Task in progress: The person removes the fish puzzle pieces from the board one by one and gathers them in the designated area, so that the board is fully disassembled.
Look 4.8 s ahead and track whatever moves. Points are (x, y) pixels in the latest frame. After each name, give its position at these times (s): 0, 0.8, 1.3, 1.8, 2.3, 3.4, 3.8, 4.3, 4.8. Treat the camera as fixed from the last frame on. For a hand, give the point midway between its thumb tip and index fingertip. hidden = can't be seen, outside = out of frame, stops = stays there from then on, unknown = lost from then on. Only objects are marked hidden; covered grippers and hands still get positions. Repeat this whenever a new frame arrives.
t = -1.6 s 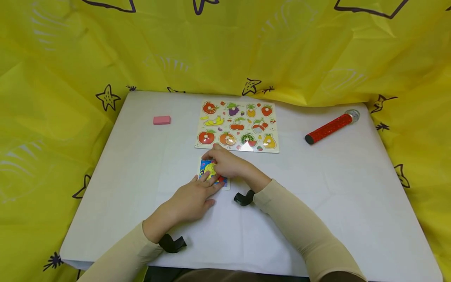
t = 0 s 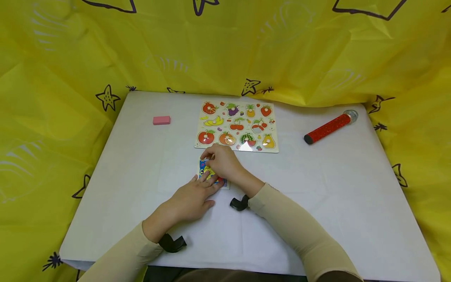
blue corner puzzle piece: (204, 164) (230, 156) (245, 162) (246, 164) (245, 164) hidden hidden hidden hidden
right hand: (206, 162) (233, 153) (250, 159) (249, 161) (248, 161) (219, 161) (213, 164) stops

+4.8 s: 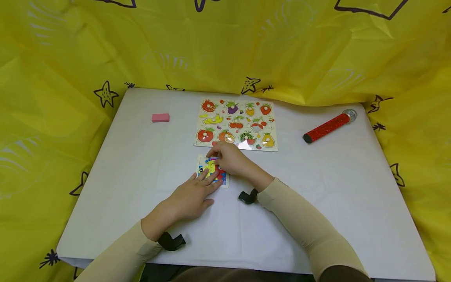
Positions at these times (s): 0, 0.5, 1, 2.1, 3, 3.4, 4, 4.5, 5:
yellow, red and blue edge puzzle piece: (211, 162) (212, 165) (211, 165) (220, 159) (253, 160) (261, 161) (262, 164) (262, 163) (266, 162)
right hand: (213, 161) (215, 163) (215, 163) (226, 156) (258, 156) (267, 158) stops

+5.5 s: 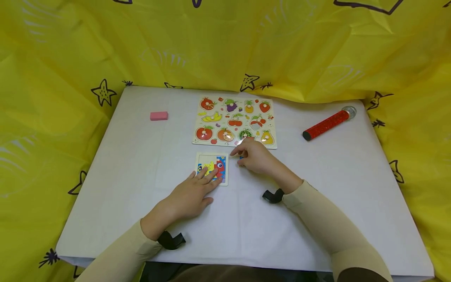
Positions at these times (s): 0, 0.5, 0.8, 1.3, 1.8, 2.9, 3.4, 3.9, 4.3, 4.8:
blue and red corner puzzle piece: (221, 161) (221, 161) (221, 161) (222, 160) (221, 159) (222, 158) (239, 156) (259, 156) (273, 158) (282, 161)
right hand: (237, 160) (222, 164) (222, 164) (222, 161) (222, 159) (224, 157) (240, 153) (262, 154) (277, 156) (285, 159)

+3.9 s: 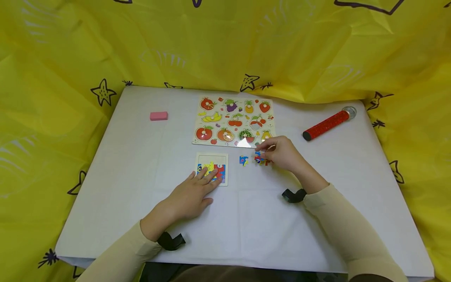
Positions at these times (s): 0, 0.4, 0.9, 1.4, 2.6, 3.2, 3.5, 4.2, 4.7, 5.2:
blue and red corner puzzle piece: (259, 157) (273, 158) (282, 162) stops
fish tail puzzle piece: (202, 167) (202, 167) (202, 167) (202, 167) (202, 167) (202, 167) (201, 168) (201, 166) (216, 161) (238, 167)
right hand: (262, 154) (277, 156) (285, 160) (286, 160) (206, 162) (206, 165) (205, 166) (205, 163) (220, 159) (243, 164)

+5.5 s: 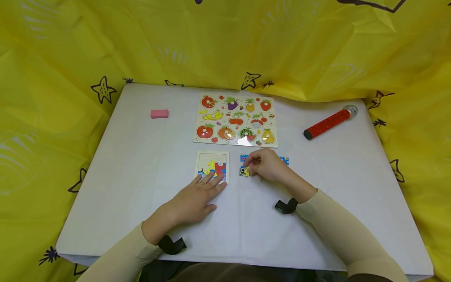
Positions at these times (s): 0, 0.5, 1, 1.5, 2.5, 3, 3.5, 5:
yellow fish body puzzle piece: (211, 166) (211, 166) (211, 166) (211, 166) (211, 166) (211, 165) (214, 160) (264, 173)
right hand: (249, 170) (250, 172) (250, 169) (230, 162) (214, 164) (214, 163) (219, 155) (268, 170)

